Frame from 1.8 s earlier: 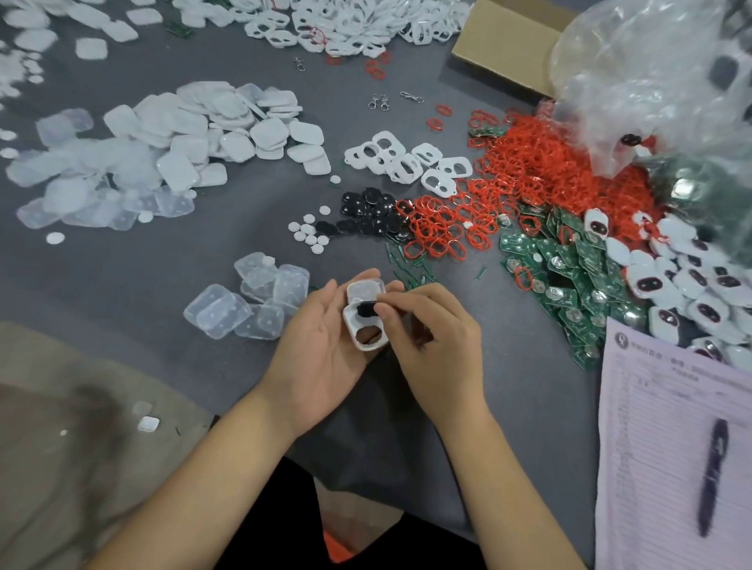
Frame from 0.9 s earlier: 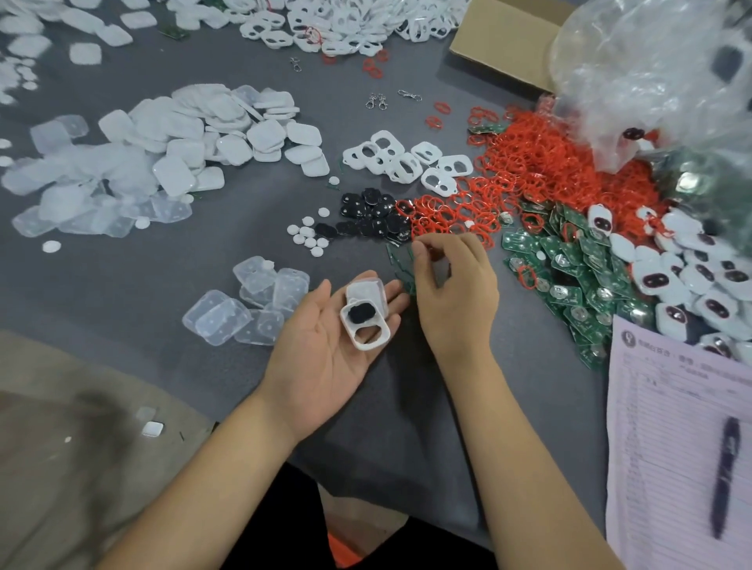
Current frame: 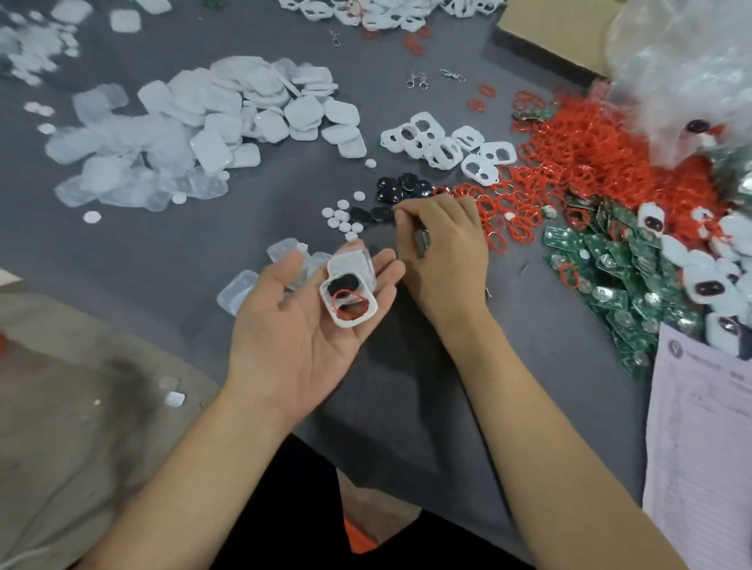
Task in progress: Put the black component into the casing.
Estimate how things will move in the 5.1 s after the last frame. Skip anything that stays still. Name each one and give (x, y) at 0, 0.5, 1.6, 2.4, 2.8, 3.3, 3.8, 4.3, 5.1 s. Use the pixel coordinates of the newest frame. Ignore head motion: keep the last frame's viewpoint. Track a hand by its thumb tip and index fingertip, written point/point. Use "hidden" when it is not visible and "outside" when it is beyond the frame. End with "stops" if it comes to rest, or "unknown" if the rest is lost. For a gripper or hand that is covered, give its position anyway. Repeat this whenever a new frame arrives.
white casing with two holes: (349, 301) (303, 238) (298, 244) (316, 261) (431, 343) (491, 370) (468, 367) (444, 339) (446, 331)
white back cover: (351, 267) (296, 180) (288, 186) (302, 210) (458, 325) (554, 386) (539, 398) (526, 387) (526, 387)
translucent plastic insert: (350, 263) (301, 196) (295, 201) (312, 219) (450, 315) (543, 375) (575, 425) (527, 417) (527, 417)
black oval component: (343, 284) (296, 223) (292, 228) (309, 244) (391, 296) (484, 354) (465, 351) (441, 325) (444, 336)
red oval ring: (349, 303) (301, 232) (295, 239) (313, 260) (435, 359) (437, 355) (439, 351) (441, 347) (456, 384)
small white disc: (370, 163) hidden hidden (400, 215) (512, 346) (522, 361) (531, 374) stops
left hand: (305, 253)/(365, 256) (265, 189)/(322, 196) (254, 195)/(313, 198) (274, 207)/(336, 207) (445, 322)/(457, 304) (513, 354)/(519, 343) (487, 351)/(497, 343) (460, 321)/(463, 297) (444, 306)/(465, 307)
right hand: (408, 214)/(404, 212) (370, 154)/(366, 148) (388, 168)/(376, 147) (406, 219)/(404, 213) (523, 351)/(511, 337) (563, 366)/(547, 354) (587, 393)/(569, 404) (540, 385)/(535, 375) (467, 387)/(482, 373)

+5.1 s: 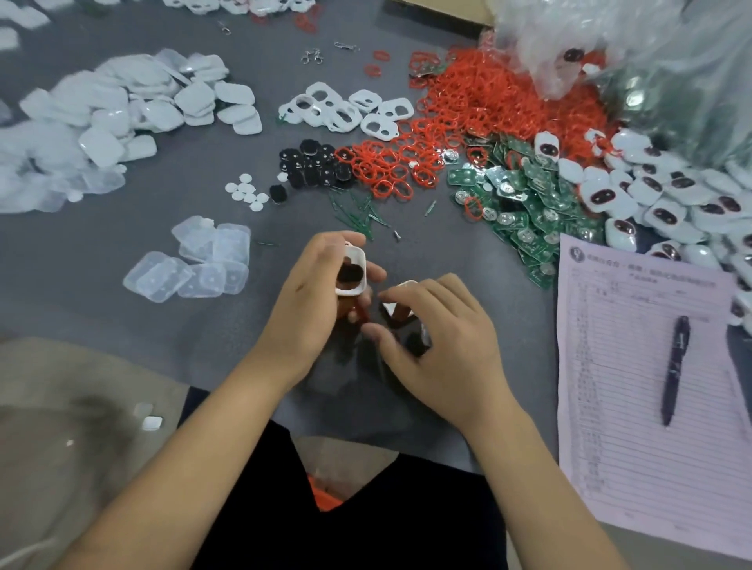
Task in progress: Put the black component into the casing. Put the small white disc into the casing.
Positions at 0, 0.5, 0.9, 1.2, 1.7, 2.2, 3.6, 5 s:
white casing with two holes: (350, 269) (352, 274) (348, 268) (352, 271) (358, 277) (356, 271) (368, 263) (416, 275)
black oval component: (349, 275) (351, 284) (353, 279) (360, 282) (366, 290) (363, 283) (404, 257) hidden
red oval ring: (360, 311) (369, 306) (367, 295) (396, 289) (442, 280) (483, 272) (488, 271) (490, 271)
left hand: (340, 245)/(365, 245) (344, 249)/(371, 244) (348, 271)/(368, 237) (356, 278)/(367, 235) (362, 286)/(376, 233) (359, 277)/(376, 263) (374, 281)/(367, 241) (442, 294)/(432, 245)
right hand: (374, 315)/(391, 302) (379, 305)/(397, 314) (375, 307)/(393, 306) (370, 303)/(407, 307) (392, 311)/(396, 308) (464, 274)/(475, 285) (409, 270)/(411, 244) (486, 280)/(486, 272)

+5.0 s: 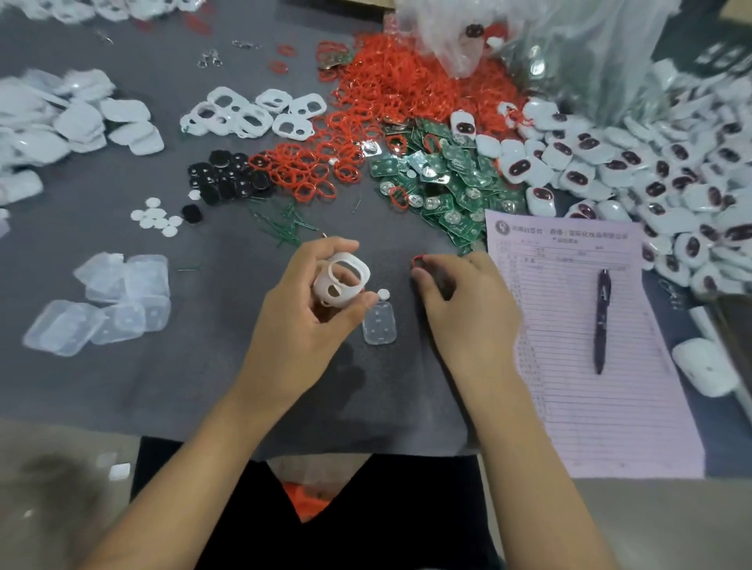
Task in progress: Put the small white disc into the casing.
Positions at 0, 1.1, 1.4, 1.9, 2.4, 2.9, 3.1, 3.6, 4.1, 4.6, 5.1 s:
white casing with two holes: (343, 279) (332, 275) (332, 268) (330, 269) (329, 264) (324, 260) (334, 257) (332, 255) (334, 260) (336, 261) (347, 280)
red oval ring: (419, 261) (333, 264) (336, 263) (334, 265) (337, 262) (326, 259) (337, 258) (336, 254) (337, 261) (334, 258) (343, 276)
left hand: (373, 293)/(353, 246) (350, 292)/(342, 237) (340, 276)/(347, 251) (335, 279)/(344, 248) (331, 274)/(345, 245) (324, 262)/(344, 244) (317, 259)/(349, 249) (320, 258)/(338, 241) (324, 263)/(347, 253) (324, 265)/(344, 251) (335, 278)/(367, 268)
right hand: (420, 269)/(420, 261) (350, 262)/(351, 254) (357, 262)/(354, 258) (358, 259)/(351, 258) (360, 260)/(355, 260) (343, 278)/(339, 259) (351, 270)/(347, 266) (351, 267)/(353, 247) (348, 270)/(349, 255) (348, 273)/(346, 254) (339, 286)/(360, 270)

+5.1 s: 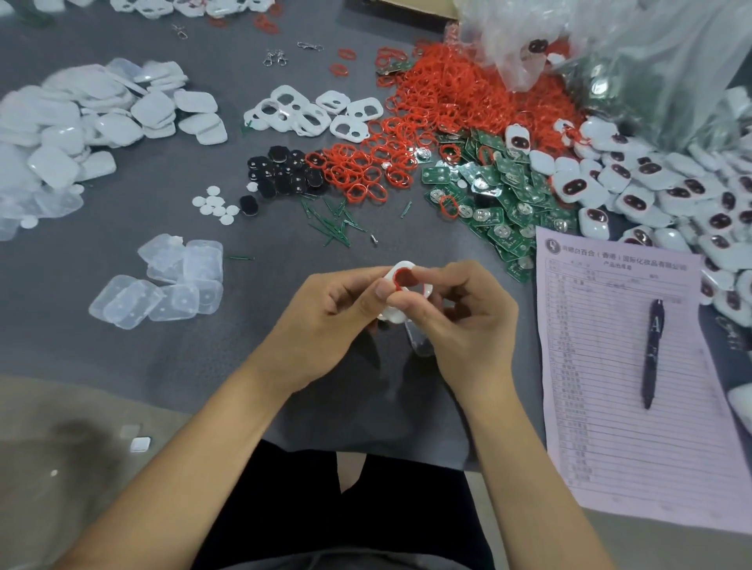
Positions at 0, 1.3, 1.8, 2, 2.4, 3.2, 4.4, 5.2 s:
white casing with two holes: (401, 283) (392, 277) (391, 275) (382, 268) (387, 270) (386, 279) stops
red oval ring: (405, 279) (389, 272) (398, 270) (388, 266) (396, 265) stops
left hand: (389, 280)/(419, 273) (383, 265)/(401, 277) (387, 273)/(398, 272) (378, 267)/(392, 271) (376, 258)/(397, 279) (374, 265)/(395, 269) (378, 261)/(405, 250) (381, 278)/(386, 243)
right hand: (393, 289)/(416, 275) (414, 276)/(409, 269) (419, 275)/(417, 263) (401, 281)/(406, 263) (406, 279)/(415, 256) (405, 283)/(405, 261) (405, 283)/(409, 264) (413, 287)/(408, 257)

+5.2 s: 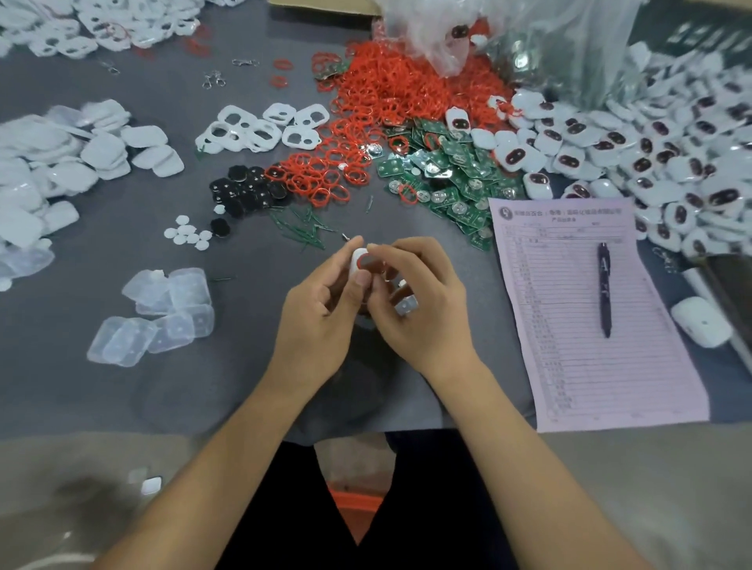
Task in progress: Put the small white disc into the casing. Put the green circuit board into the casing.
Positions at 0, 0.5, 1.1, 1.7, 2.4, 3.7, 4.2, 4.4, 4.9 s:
white casing with two holes: (361, 268) (363, 269) (351, 280) (352, 294) (350, 283) (363, 291) (362, 292) (378, 305) (373, 298)
red oval ring: (369, 262) (369, 264) (355, 271) (353, 285) (351, 272) (359, 282) (361, 283) (378, 297) (373, 291)
left hand: (360, 270)/(358, 239) (349, 262)/(359, 234) (342, 278)/(355, 253) (343, 292)/(359, 268) (343, 277)/(354, 254) (363, 286)/(377, 276) (367, 290)/(370, 279) (383, 305)/(379, 293) (372, 298)/(375, 285)
right hand: (389, 274)/(380, 247) (385, 271)/(381, 250) (371, 276)/(365, 255) (360, 295)/(370, 285) (367, 275)/(363, 261) (367, 281)/(381, 304) (409, 248)/(397, 276) (488, 226)/(457, 250) (443, 301)/(447, 286)

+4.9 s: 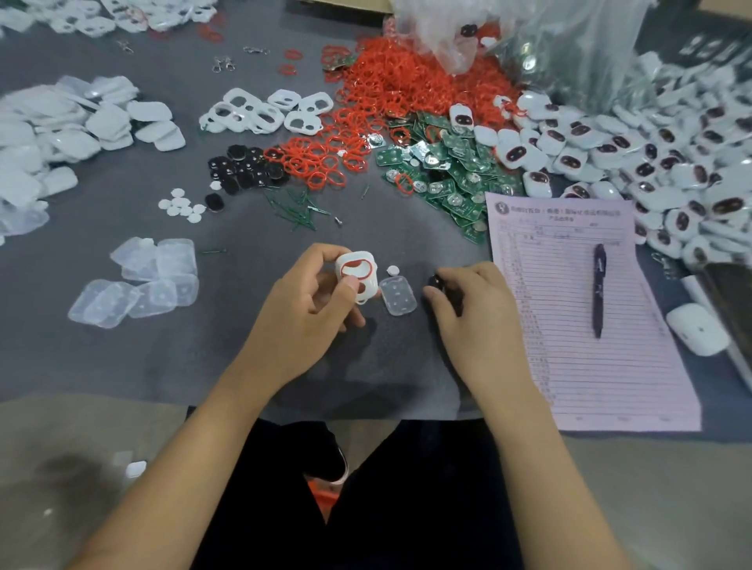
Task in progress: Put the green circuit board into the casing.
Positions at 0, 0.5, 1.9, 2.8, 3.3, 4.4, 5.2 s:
white casing with two holes: (356, 276) (337, 258) (363, 276) (351, 275) (360, 275) (352, 282) (341, 277)
black oval component: (436, 282) (410, 239) (363, 263) (351, 265) (359, 269) (353, 273) (341, 266)
red oval ring: (356, 269) (333, 253) (359, 261) hidden hidden hidden hidden
left hand: (355, 276)/(359, 264) (350, 273)/(346, 232) (353, 267)/(365, 249) (342, 267)/(348, 259) (352, 274)/(353, 264) (350, 273)/(355, 264) (332, 264)/(346, 262)
right hand: (430, 290)/(436, 276) (403, 250)/(409, 223) (377, 259)/(386, 258) (368, 267)/(359, 253) (372, 266)/(361, 259) (430, 276)/(420, 267) (398, 289)/(400, 284)

